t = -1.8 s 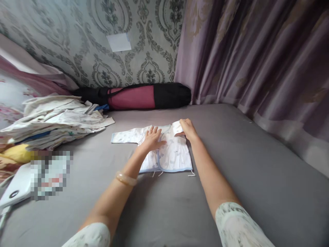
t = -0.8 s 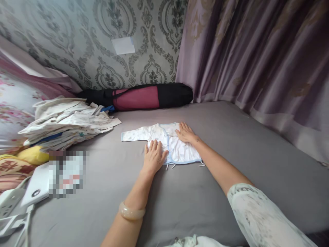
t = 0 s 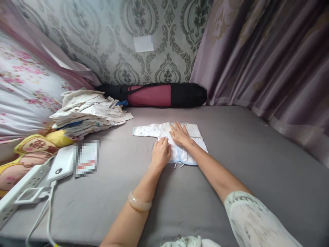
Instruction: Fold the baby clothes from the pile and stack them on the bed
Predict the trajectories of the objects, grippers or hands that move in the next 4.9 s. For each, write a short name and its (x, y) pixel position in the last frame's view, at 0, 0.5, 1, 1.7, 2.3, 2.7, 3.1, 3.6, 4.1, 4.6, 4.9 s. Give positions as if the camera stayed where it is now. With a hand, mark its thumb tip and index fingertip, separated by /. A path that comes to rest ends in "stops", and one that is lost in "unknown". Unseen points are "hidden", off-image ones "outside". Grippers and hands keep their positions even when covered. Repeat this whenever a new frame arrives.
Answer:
left hand: (169, 146)/(170, 141) (166, 146)/(167, 141) (140, 137)/(142, 133) (137, 129)/(137, 131) (132, 123)/(132, 124) (139, 117)/(138, 117) (163, 117)/(165, 120) (167, 123)/(170, 122) (159, 129)/(163, 124) (172, 131)/(170, 126) (173, 132)/(167, 126)
right hand: (171, 132)/(172, 125) (163, 124)/(162, 126) (141, 128)/(138, 129) (152, 124)/(149, 124) (157, 131)/(159, 126) (156, 133)/(159, 123) (181, 122)/(175, 124) (178, 126)/(178, 125) (185, 127)/(184, 125) (182, 128)/(182, 123) (179, 130)/(180, 126)

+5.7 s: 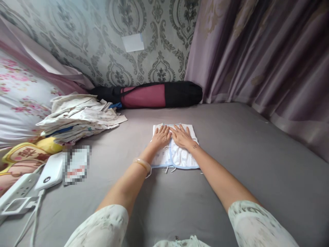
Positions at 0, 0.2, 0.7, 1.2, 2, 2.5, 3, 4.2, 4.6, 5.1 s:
white baby shirt with blue trim: (174, 146) (174, 146) (174, 146) (174, 146) (175, 149) (175, 148) (175, 148) (174, 140) (173, 135) (173, 134)
left hand: (170, 133)/(169, 127) (171, 133)/(169, 127) (168, 134)/(166, 127) (162, 138)/(160, 131) (141, 178)/(138, 180) (160, 153)/(161, 147) (147, 168)/(152, 165) (150, 146)/(153, 144) (153, 133)/(156, 131) (154, 128)/(156, 126)
right hand: (173, 134)/(170, 128) (173, 133)/(171, 127) (178, 131)/(177, 125) (185, 134)/(184, 127) (206, 173)/(208, 178) (205, 163)/(205, 166) (206, 168)/(196, 168) (200, 145)/(194, 140) (194, 131)/(190, 127) (191, 128)/(189, 126)

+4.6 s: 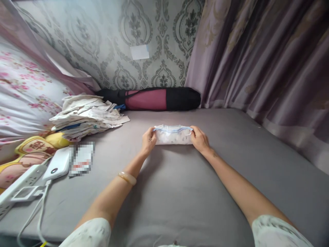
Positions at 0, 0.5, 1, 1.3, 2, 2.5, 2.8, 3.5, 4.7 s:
left hand: (154, 132)/(157, 130) (155, 128)/(157, 127) (155, 126)/(157, 128) (155, 126)/(155, 127) (168, 129)/(167, 127) (170, 132)/(169, 128) (170, 132)/(168, 128) (162, 131)/(157, 126) (172, 132)/(169, 128)
right hand: (192, 132)/(189, 128) (190, 129)/(187, 128) (190, 127)/(190, 128) (190, 128)/(192, 127) (177, 129)/(175, 124) (173, 134)/(170, 128) (172, 133)/(172, 128) (182, 131)/(185, 126) (175, 132)/(175, 128)

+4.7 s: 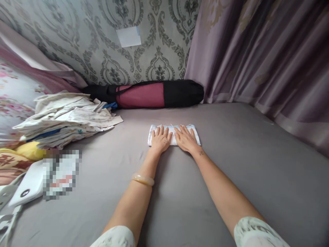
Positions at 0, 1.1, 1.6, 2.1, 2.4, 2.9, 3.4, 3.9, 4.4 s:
left hand: (171, 134)/(168, 128) (143, 120)/(151, 120) (137, 120)/(146, 120) (161, 127)/(164, 123) (167, 133)/(167, 129) (167, 133)/(164, 127) (164, 132)/(160, 126) (156, 129)/(157, 128) (155, 129)/(157, 126)
right hand: (176, 134)/(174, 128) (158, 134)/(160, 127) (145, 135)/(149, 128) (166, 132)/(164, 125) (169, 136)/(167, 129) (173, 134)/(173, 128) (180, 132)/(183, 126) (188, 127)/(186, 127) (189, 127)/(187, 125)

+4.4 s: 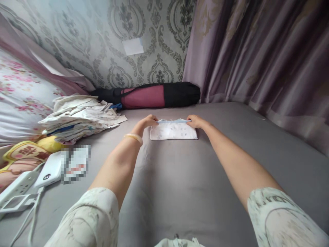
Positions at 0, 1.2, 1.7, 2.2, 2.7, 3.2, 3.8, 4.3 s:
white baby shirt with blue trim: (174, 130) (173, 149) stops
left hand: (157, 126)/(158, 124) (154, 149)/(161, 144) (169, 146)/(168, 137) (169, 146)/(167, 137) (167, 147)/(166, 138) (160, 146)/(158, 137) (153, 145)/(153, 135) (152, 145)/(151, 135)
right hand: (188, 124)/(186, 122) (191, 149)/(183, 142) (171, 147)/(169, 137) (173, 145)/(171, 136) (177, 145)/(177, 136) (186, 143)/(187, 134) (169, 146)/(168, 137) (159, 145)/(160, 137)

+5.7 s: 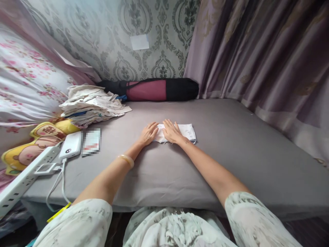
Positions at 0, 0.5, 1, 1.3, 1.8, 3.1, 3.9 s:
white baby shirt with blue trim: (174, 133) (174, 133) (174, 133) (172, 133) (171, 133) (259, 136) (263, 137)
left hand: (157, 129)/(159, 124) (160, 134)/(160, 128) (151, 128)/(149, 129) (155, 131)/(151, 134) (157, 131)/(151, 133) (237, 132)/(240, 131) (252, 142)/(246, 135)
right hand: (163, 129)/(162, 122) (168, 135)/(167, 127) (198, 128)/(194, 130) (193, 132)/(194, 136) (190, 134)/(190, 133) (289, 135)/(281, 135) (290, 137)/(287, 135)

